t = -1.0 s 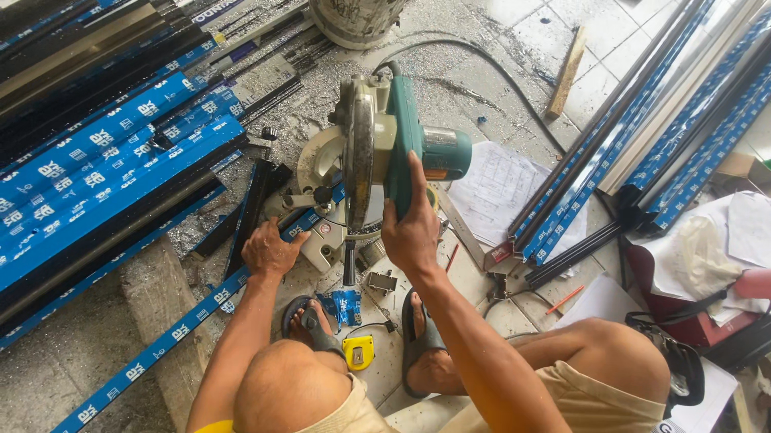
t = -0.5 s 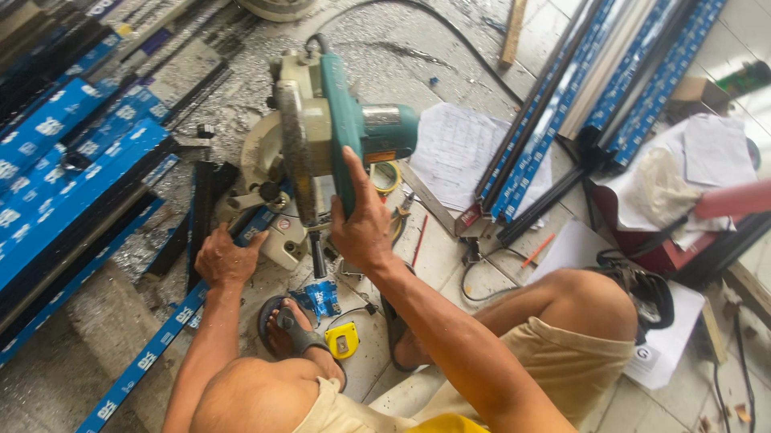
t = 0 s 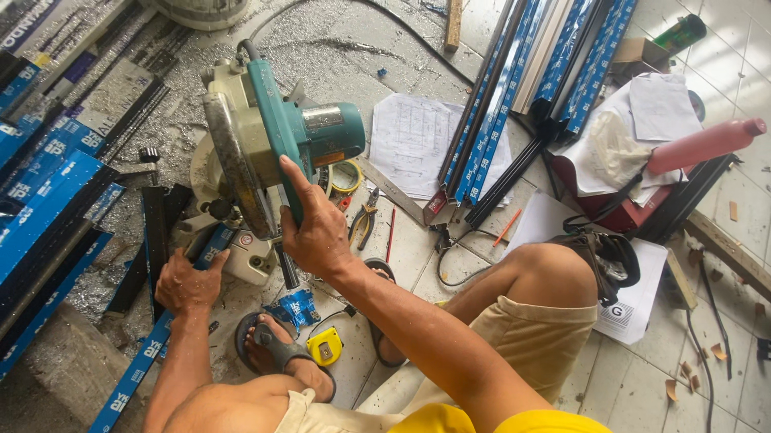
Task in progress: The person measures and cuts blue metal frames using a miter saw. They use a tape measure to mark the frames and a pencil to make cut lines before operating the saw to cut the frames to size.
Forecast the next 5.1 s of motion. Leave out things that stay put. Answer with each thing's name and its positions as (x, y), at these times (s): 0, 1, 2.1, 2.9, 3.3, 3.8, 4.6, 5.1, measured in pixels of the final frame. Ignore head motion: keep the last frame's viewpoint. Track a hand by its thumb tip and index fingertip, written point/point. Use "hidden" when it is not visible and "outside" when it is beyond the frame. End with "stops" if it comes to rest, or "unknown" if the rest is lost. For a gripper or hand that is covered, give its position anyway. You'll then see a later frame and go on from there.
teal and beige miter saw: (265, 144) (261, 152) (266, 157) (222, 106) (249, 84) stops
long blue-wrapped metal frame bar: (154, 343) (137, 363) (138, 359) (118, 396) (107, 406) (108, 401) (121, 389) (105, 403)
left hand: (230, 257)/(182, 255) (225, 260)/(186, 259) (222, 259)/(187, 258) (222, 258)/(180, 253) (214, 259)/(186, 255) (218, 260)/(194, 258) (225, 259)/(192, 251) (215, 263)/(191, 261)
right hand: (286, 214)/(285, 165) (291, 226)/(293, 187) (292, 235)/(296, 201) (245, 135)/(239, 36) (305, 149)/(301, 139) (296, 199)/(313, 199) (324, 71)/(304, 77) (209, 233)/(221, 217)

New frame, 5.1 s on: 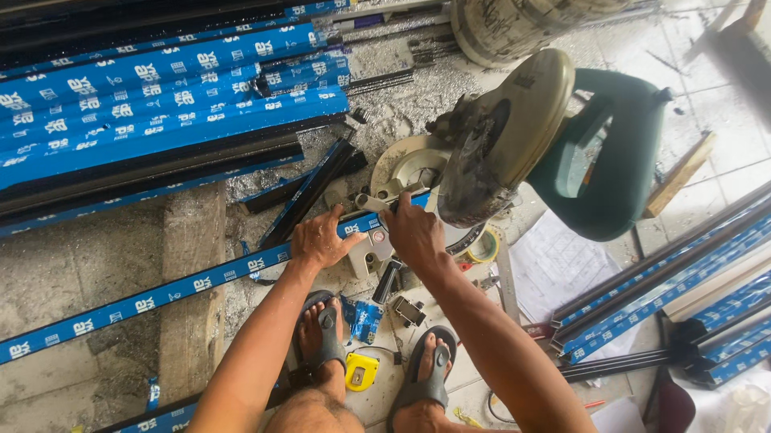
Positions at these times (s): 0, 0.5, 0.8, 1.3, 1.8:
long blue-wrapped metal frame bar: (211, 279) (215, 279) (239, 311) (259, 300) (322, 274)
left hand: (359, 239)/(342, 222) (364, 245)/(342, 225) (375, 284)/(347, 267) (341, 293)/(329, 271) (330, 283)/(324, 267)
right hand: (384, 220)/(399, 213) (407, 282)/(403, 288) (420, 299)/(408, 295) (358, 281)/(366, 256) (357, 278)/(366, 258)

